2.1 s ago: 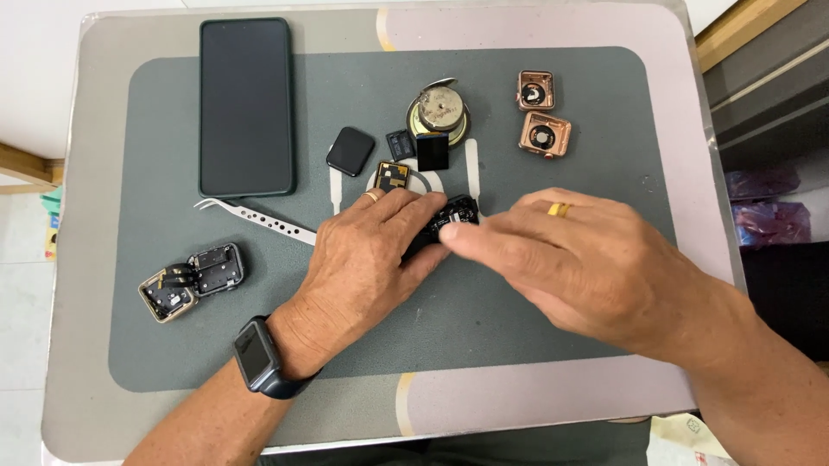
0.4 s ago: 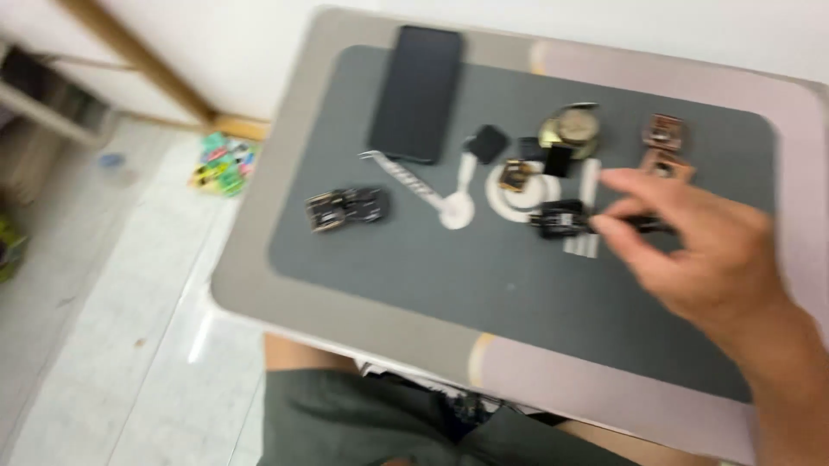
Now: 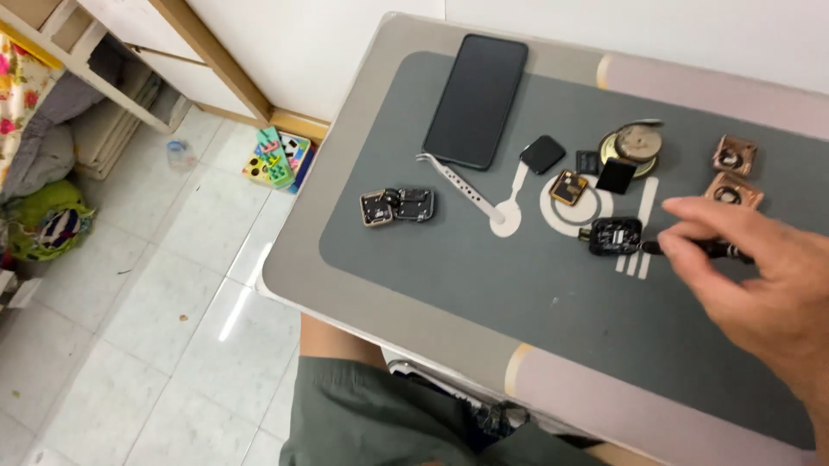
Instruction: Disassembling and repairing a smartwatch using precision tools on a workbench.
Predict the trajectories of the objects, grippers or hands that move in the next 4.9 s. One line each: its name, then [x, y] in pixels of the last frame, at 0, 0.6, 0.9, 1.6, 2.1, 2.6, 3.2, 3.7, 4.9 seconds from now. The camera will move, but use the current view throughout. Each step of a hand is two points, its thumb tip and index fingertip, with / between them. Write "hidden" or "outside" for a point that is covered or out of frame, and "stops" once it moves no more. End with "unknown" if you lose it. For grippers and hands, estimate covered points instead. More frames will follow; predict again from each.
black precision screwdriver: [700, 249] [708, 260] [708, 260] [688, 263] [679, 262] [670, 260] [675, 260] [679, 260] hidden
opened black smartwatch body: [614, 236] [614, 236] [614, 236] [619, 251] [618, 246] [612, 245] [622, 244] [616, 246] [627, 249]
left hand: [466, 314]/[470, 275] outside/[520, 425] [514, 378]/[521, 336] [616, 272]/[634, 223] [612, 269]/[632, 218] [607, 266]/[635, 216] [605, 263]/[636, 217] [608, 266]/[637, 217] [614, 272]/[663, 220]
right hand: [673, 233]/[672, 201] [687, 258]/[689, 198] [692, 256]/[687, 195] [692, 262]/[679, 227] [680, 261]/[671, 233] [671, 263]/[674, 236] [666, 271]/[659, 247] [688, 264]/[675, 236] [698, 270]/[672, 242]

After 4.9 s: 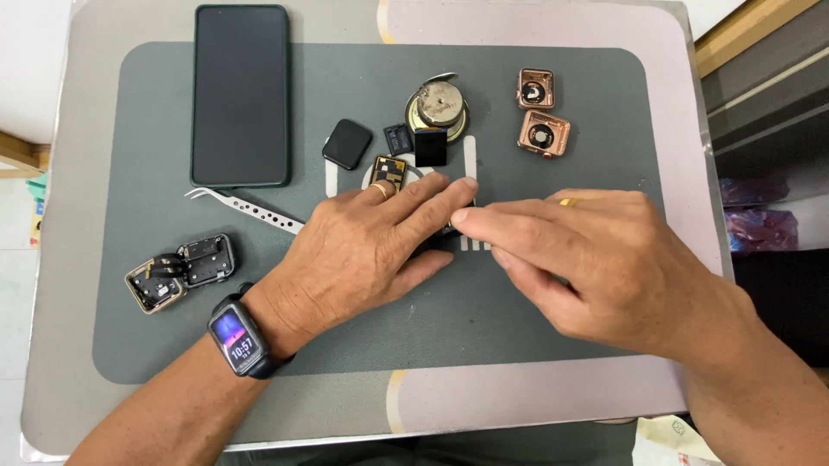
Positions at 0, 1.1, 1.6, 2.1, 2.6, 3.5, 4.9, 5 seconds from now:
opened black smartwatch body: [449, 223] [434, 218] stops
left hand: [447, 250]/[465, 185] [439, 237]/[448, 184] [430, 238]/[447, 183] stops
right hand: [507, 235]/[467, 223] [483, 235]/[457, 210] [477, 239]/[460, 223] [483, 234]/[454, 221] [473, 234]/[464, 200] [490, 245]/[447, 232] [479, 239]/[478, 193] [477, 229]/[473, 193]

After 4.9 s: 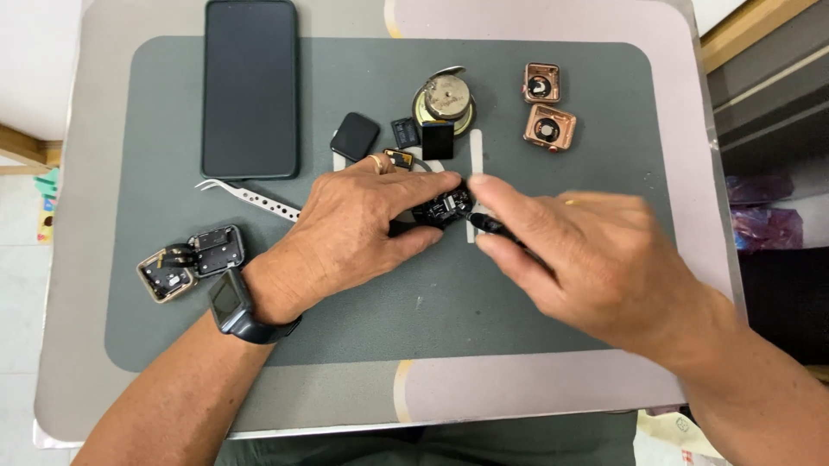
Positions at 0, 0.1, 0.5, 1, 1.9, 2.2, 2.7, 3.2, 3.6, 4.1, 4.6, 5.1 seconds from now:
black precision screwdriver: [510, 236] [510, 230] [511, 233] [513, 235] hidden hidden hidden hidden hidden [507, 225] [495, 224] [483, 224]
left hand: [435, 233]/[457, 175] [435, 233]/[457, 175] [436, 234]/[457, 177] [434, 234]/[457, 178] [434, 235]/[455, 177] [434, 236]/[456, 178] [434, 236]/[456, 178] [432, 235]/[455, 177] [434, 236]/[452, 169] [433, 227]/[442, 168] stops
right hand: [488, 231]/[488, 184] [486, 220]/[482, 184] [498, 224]/[506, 229] [494, 225]/[511, 233] [503, 223]/[475, 214] [492, 233]/[467, 209] [484, 230]/[469, 205] [504, 223]/[470, 201] [502, 236]/[469, 211] [492, 226]/[477, 187] [494, 230]/[463, 210] [482, 222]/[472, 193]

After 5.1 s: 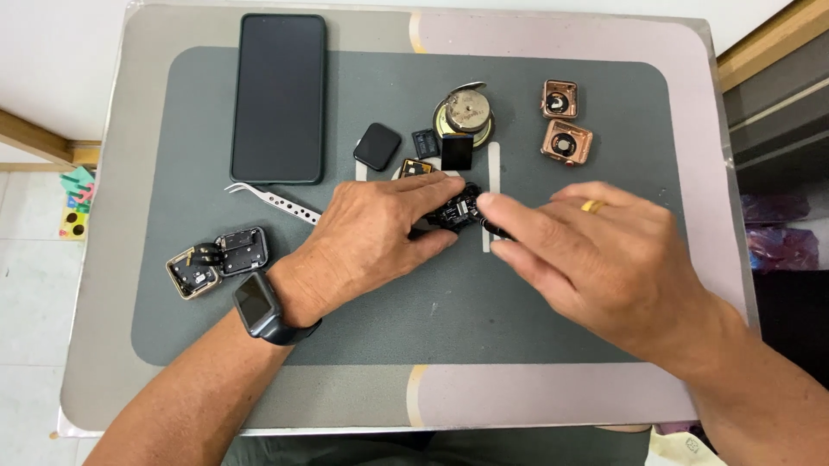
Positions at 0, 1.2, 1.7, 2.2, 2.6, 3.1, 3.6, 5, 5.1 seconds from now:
left hand: [449, 236]/[459, 178] [448, 245]/[466, 188] [446, 245]/[465, 186] [446, 244]/[465, 186] [444, 243]/[463, 188] [445, 244]/[465, 186] [432, 244]/[464, 185] stops
right hand: [501, 232]/[493, 203] [512, 239]/[529, 250] [507, 238]/[514, 247] [525, 240]/[507, 235] [512, 239]/[486, 227] [503, 240]/[491, 221] [520, 237]/[487, 219] [512, 227]/[486, 219] [501, 236]/[492, 217]

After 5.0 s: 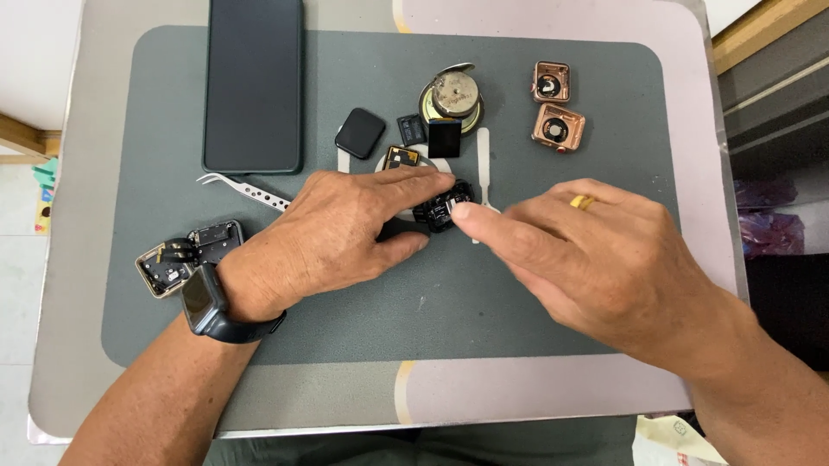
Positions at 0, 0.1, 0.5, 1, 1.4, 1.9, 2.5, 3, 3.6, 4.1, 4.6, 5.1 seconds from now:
black precision screwdriver: hidden hidden [488, 229] [484, 234] [505, 241] [494, 248] [519, 244] [508, 246] [513, 245] [517, 236] [496, 233] [482, 226]
right hand: [499, 216]/[471, 208] [487, 226]/[477, 206] [482, 242]/[479, 205] [503, 230]/[476, 192] [514, 230]/[486, 192] [495, 240]/[468, 218] [491, 235]/[516, 245] [487, 235]/[499, 241] [492, 237]/[515, 253] [493, 226]/[500, 205] [497, 221]/[494, 219] [494, 229]/[495, 232]

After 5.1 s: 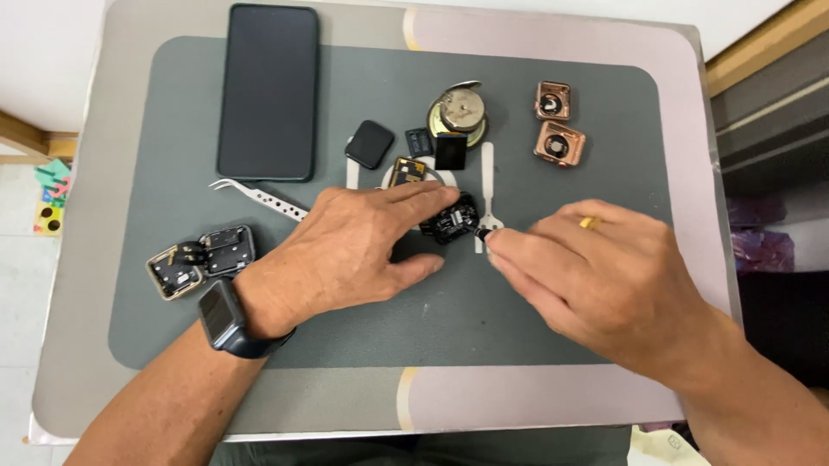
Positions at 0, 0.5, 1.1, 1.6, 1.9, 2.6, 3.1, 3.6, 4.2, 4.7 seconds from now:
black precision screwdriver: [490, 237] [491, 235] [503, 241] [498, 243] [487, 242] [502, 244] [502, 240] [464, 235] [488, 237] hidden
left hand: [433, 259]/[452, 188] [433, 259]/[452, 190] [430, 259]/[452, 189] [430, 259]/[451, 190] [432, 261]/[456, 190] [441, 256]/[453, 189] [451, 250]/[449, 190] [452, 250]/[449, 190] [436, 262]/[451, 188] [436, 259]/[452, 189]
right hand: [501, 241]/[502, 243] [499, 236]/[501, 231] [493, 246]/[513, 247] [497, 242]/[512, 253] [499, 244]/[498, 240] [504, 239]/[487, 214] [497, 238]/[495, 216] [495, 249]/[470, 238] [494, 239]/[485, 223] [502, 236]/[476, 232]

